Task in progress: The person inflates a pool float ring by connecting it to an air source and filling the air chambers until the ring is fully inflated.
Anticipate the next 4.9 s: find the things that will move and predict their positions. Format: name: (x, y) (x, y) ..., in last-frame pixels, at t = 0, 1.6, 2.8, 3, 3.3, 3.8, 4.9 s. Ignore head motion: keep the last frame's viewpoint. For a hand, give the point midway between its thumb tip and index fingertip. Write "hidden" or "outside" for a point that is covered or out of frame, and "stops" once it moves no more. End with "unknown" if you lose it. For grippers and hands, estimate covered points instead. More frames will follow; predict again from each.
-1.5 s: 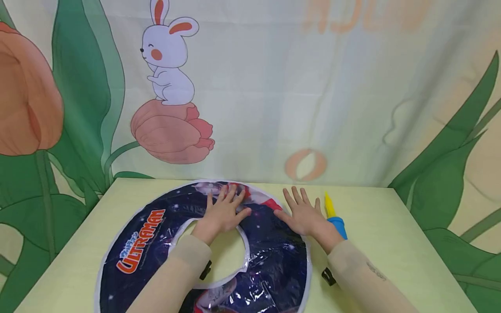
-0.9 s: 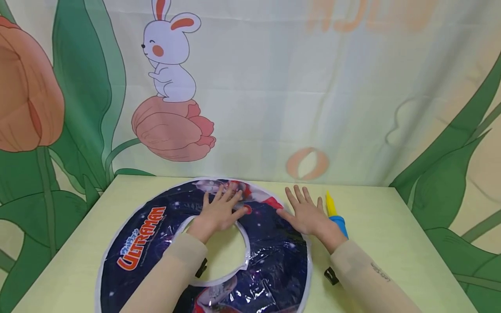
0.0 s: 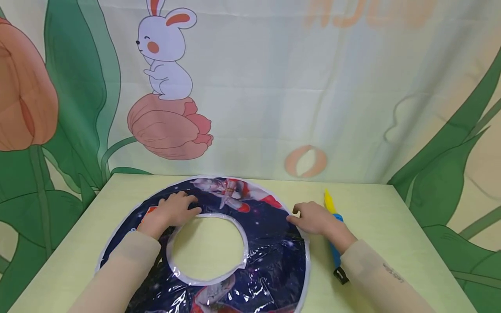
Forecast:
inflatable Ultraman swim ring: (163, 242) (163, 242) (158, 242) (157, 243) (157, 243) (157, 244) (167, 226)
left hand: (200, 199) (127, 223) (127, 222) (121, 226) (119, 229) (124, 227) (123, 219)
right hand: (282, 209) (289, 229) (288, 225) (290, 227) (295, 227) (292, 228) (291, 217)

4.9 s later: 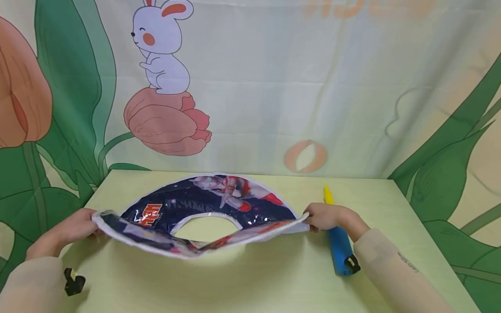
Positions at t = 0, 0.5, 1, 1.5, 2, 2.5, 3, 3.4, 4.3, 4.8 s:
inflatable Ultraman swim ring: (164, 228) (169, 199) (164, 214) (163, 213) (163, 210) (159, 211) (161, 216) (162, 219) (161, 216) (162, 222)
left hand: (122, 218) (123, 221) (116, 227) (122, 226) (122, 219) (121, 206) (121, 204) (119, 207) (122, 208) unknown
right hand: (293, 217) (297, 215) (298, 218) (296, 220) (294, 210) (292, 203) (290, 205) (289, 202) (286, 208) (287, 208)

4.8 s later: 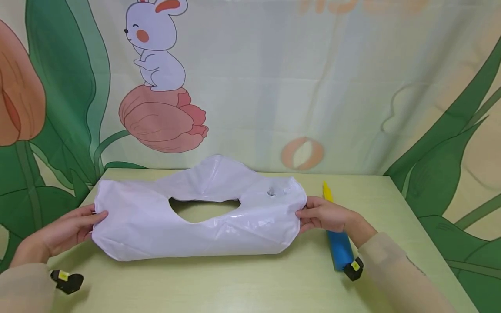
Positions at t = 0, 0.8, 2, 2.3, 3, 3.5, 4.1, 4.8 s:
inflatable Ultraman swim ring: (158, 221) (156, 231) (151, 238) (155, 244) (146, 229) (145, 234) stops
right hand: (283, 207) (281, 221) (276, 212) (269, 216) (267, 222) stops

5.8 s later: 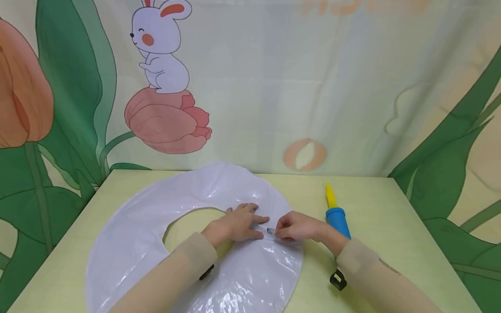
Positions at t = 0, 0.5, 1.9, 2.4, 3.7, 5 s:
blue hand pump with yellow nozzle: (339, 226) (339, 226) (339, 226) (339, 231) (337, 230) (324, 234)
left hand: (259, 219) (268, 223) (259, 227) (260, 226) (252, 222) (249, 220)
right hand: (269, 227) (277, 227) (285, 230) (317, 210) (312, 215) (300, 226)

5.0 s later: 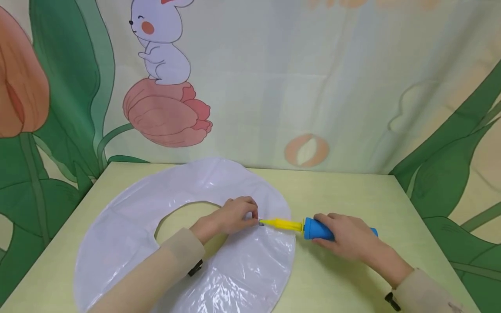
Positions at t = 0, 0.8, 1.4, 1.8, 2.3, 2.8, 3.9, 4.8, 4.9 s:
inflatable Ultraman swim ring: (139, 230) (139, 231) (138, 231) (140, 231) (135, 231) (132, 232) (131, 232) (127, 232) (126, 232)
blue hand pump with yellow nozzle: (325, 230) (327, 223) (328, 217) (327, 213) (323, 217) (321, 223) (319, 223) (314, 219) (314, 219)
left hand: (250, 215) (254, 217) (257, 215) (258, 214) (255, 211) (265, 216) (251, 216) (249, 216) (247, 218)
right hand: (301, 221) (305, 218) (305, 215) (305, 211) (301, 213) (299, 217) (297, 216) (293, 213) (293, 214)

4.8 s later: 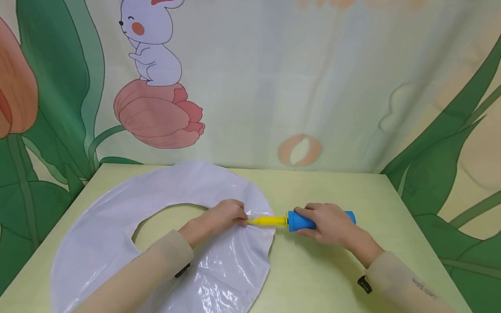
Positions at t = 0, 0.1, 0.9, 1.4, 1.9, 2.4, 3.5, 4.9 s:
inflatable Ultraman swim ring: (117, 234) (115, 234) (106, 236) (92, 238) (92, 237) (88, 237) (92, 236) (86, 235)
blue hand pump with yellow nozzle: (306, 221) (306, 221) (296, 228) (284, 227) (283, 225) (302, 225) (282, 214) (308, 207)
left hand: (242, 218) (239, 219) (259, 217) (254, 221) (254, 218) (250, 217) (253, 209) (246, 204)
right hand: (286, 214) (285, 216) (278, 219) (268, 219) (270, 217) (290, 217) (271, 208) (294, 201)

